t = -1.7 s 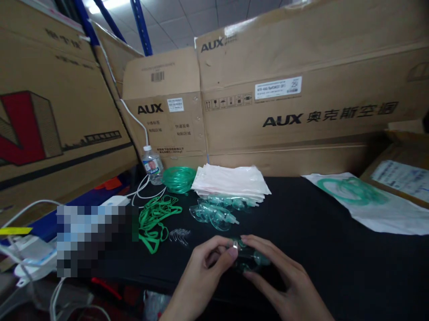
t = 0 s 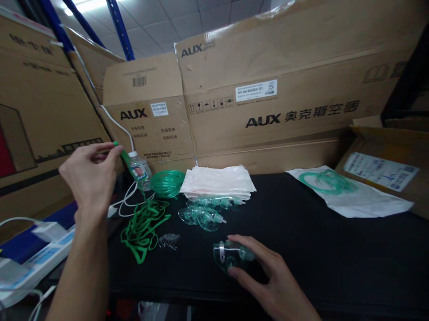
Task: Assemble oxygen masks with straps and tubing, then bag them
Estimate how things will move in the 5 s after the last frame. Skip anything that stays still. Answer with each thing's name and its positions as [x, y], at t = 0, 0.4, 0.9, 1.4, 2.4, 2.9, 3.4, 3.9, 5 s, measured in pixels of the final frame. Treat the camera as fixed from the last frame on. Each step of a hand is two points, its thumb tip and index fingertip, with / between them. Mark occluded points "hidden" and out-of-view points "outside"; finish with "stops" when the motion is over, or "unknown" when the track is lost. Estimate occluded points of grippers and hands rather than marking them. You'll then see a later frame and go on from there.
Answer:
clear green oxygen mask: [232, 255] [245, 244] [279, 237] [279, 240] [277, 236] [274, 235] [265, 233] [264, 234] [257, 235]
green elastic strap: [129, 166] [125, 135] [249, 243] [237, 252] [250, 257] [248, 250] [232, 252] stops
left hand: [126, 146]/[117, 144] [121, 123]/[109, 121] [238, 244]/[241, 248] [235, 268]/[239, 268] [246, 250]/[251, 258] [247, 238]/[252, 242] [250, 242]/[255, 242] [249, 242]/[254, 244] [250, 252]/[258, 239]
right hand: [231, 268]/[226, 240] [240, 251]/[238, 233] [287, 236]/[271, 230] [282, 238]/[270, 237] [276, 235]/[269, 237] [270, 236]/[266, 231] [259, 239]/[258, 232] [256, 239]/[259, 235] [261, 246]/[256, 242]

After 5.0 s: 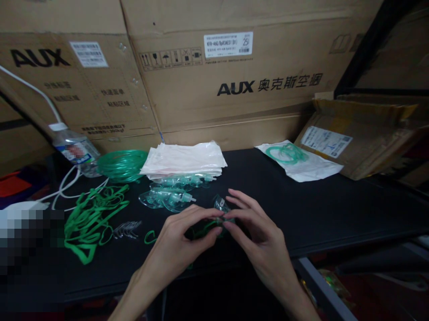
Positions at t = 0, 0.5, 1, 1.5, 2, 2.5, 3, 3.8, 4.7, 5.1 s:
clear green oxygen mask: [223, 211] [222, 210] [225, 212] [225, 211] [225, 211] [224, 212] [223, 212] [220, 211] [219, 217] [218, 219]
green elastic strap: [196, 234] [191, 236] [197, 241] [200, 236] [191, 241] [192, 241] [208, 235] [198, 232] [192, 234] [184, 239]
left hand: [217, 228]/[224, 214] [217, 225]/[223, 207] [196, 245]/[210, 235] [205, 228]/[211, 225] [206, 224]/[213, 220] [211, 225]/[215, 221] [213, 227]/[220, 217] [214, 230]/[218, 221] [211, 234]/[213, 208] [138, 224]/[142, 218]
right hand: [227, 221]/[222, 218] [223, 221]/[222, 211] [221, 220]/[225, 203] [221, 221]/[225, 203] [222, 221]/[225, 203] [220, 222]/[224, 203] [223, 224]/[218, 217] [226, 222]/[221, 227] [218, 235]/[218, 203] [216, 234]/[215, 206]

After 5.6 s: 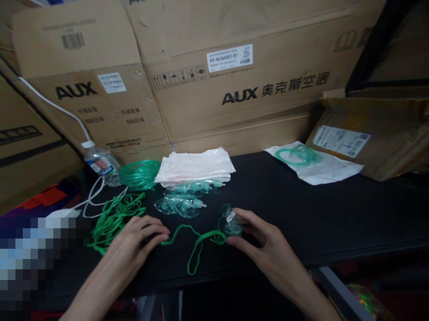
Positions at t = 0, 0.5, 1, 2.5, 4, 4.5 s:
clear green oxygen mask: [230, 222] [228, 223] [227, 228] [225, 242] [216, 233] [219, 228]
green elastic strap: [198, 243] [199, 239] [208, 255] [211, 264] [221, 248] [220, 235]
left hand: [170, 236]/[169, 236] [182, 222]/[184, 219] [210, 220]/[216, 217] [207, 224]/[213, 213] [223, 241]/[223, 224] [209, 238]/[215, 227]
right hand: [228, 238]/[226, 212] [228, 241]/[225, 215] [225, 245]/[225, 219] [231, 245]/[218, 227] [222, 228]/[218, 233] [239, 221]/[233, 226]

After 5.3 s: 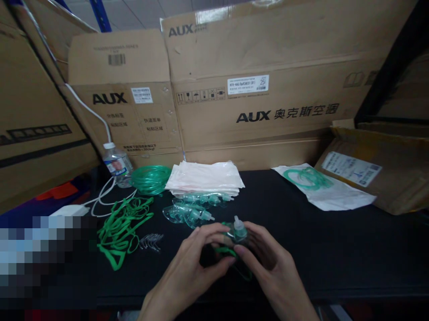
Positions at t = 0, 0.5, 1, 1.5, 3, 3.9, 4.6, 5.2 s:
clear green oxygen mask: [235, 235] [258, 230] [247, 234] [245, 238] [241, 243] [241, 246] [240, 247] [248, 240]
green elastic strap: [231, 259] [225, 247] [216, 242] [215, 243] [217, 249] stops
coil of green tubing: hidden hidden hidden hidden [151, 169] [150, 171] [141, 148] [129, 114]
left hand: [227, 257]/[228, 232] [202, 260]/[207, 250] [159, 267]/[163, 256] [169, 273]/[173, 260] [151, 165]/[148, 167] [141, 165]/[137, 160] unknown
right hand: [236, 244]/[235, 226] [260, 238]/[260, 220] [249, 244]/[248, 222] [248, 247]/[246, 225] [246, 250]/[240, 231] [245, 252]/[239, 233] [245, 252]/[239, 233] [252, 245]/[248, 225]

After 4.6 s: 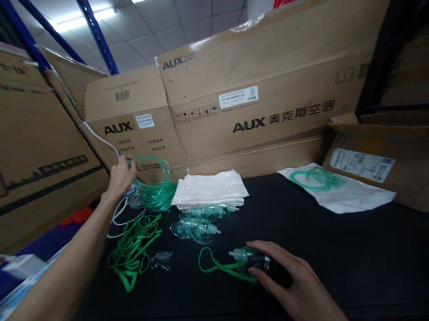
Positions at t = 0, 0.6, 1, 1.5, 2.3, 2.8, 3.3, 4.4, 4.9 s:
clear green oxygen mask: [248, 260] [255, 253] [306, 230] [342, 235] [325, 247] [321, 249] [324, 248] [296, 257] [295, 257]
green elastic strap: [224, 266] [226, 266] [286, 272] [329, 277] [339, 299] [332, 299] [336, 299] [313, 304] [313, 306]
coil of green tubing: [148, 168] [134, 141] [205, 163] [259, 239] [263, 251] [261, 252] [252, 254] [243, 251] [242, 251]
right hand: [254, 266]/[246, 246] [259, 258]/[253, 236] [316, 227]/[302, 214] [345, 216]/[336, 221] [317, 235]/[307, 229] [310, 243]/[302, 237] [310, 241]/[301, 234] [293, 262]/[278, 246] [289, 265]/[275, 251]

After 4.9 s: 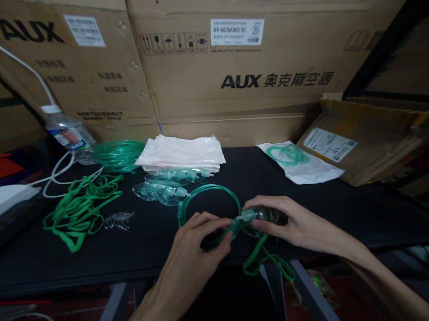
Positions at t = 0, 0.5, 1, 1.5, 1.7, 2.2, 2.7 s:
clear green oxygen mask: [258, 218] [256, 231] [254, 240] [258, 254] [261, 252] [266, 237] [253, 203]
green elastic strap: [264, 255] [258, 263] [254, 271] [260, 290] [268, 283] [265, 276] [239, 216]
left hand: [227, 232]/[237, 223] [233, 239]/[236, 235] [235, 242]/[241, 237] [235, 248]/[243, 239] [232, 247]/[237, 238] [212, 255]/[215, 232] [224, 257]/[225, 237]
right hand: [251, 225]/[240, 213] [248, 237]/[239, 234] [250, 246]/[240, 242] [242, 241]/[240, 240] [240, 238]/[243, 247] [247, 236]/[246, 235] [259, 216]/[236, 219]

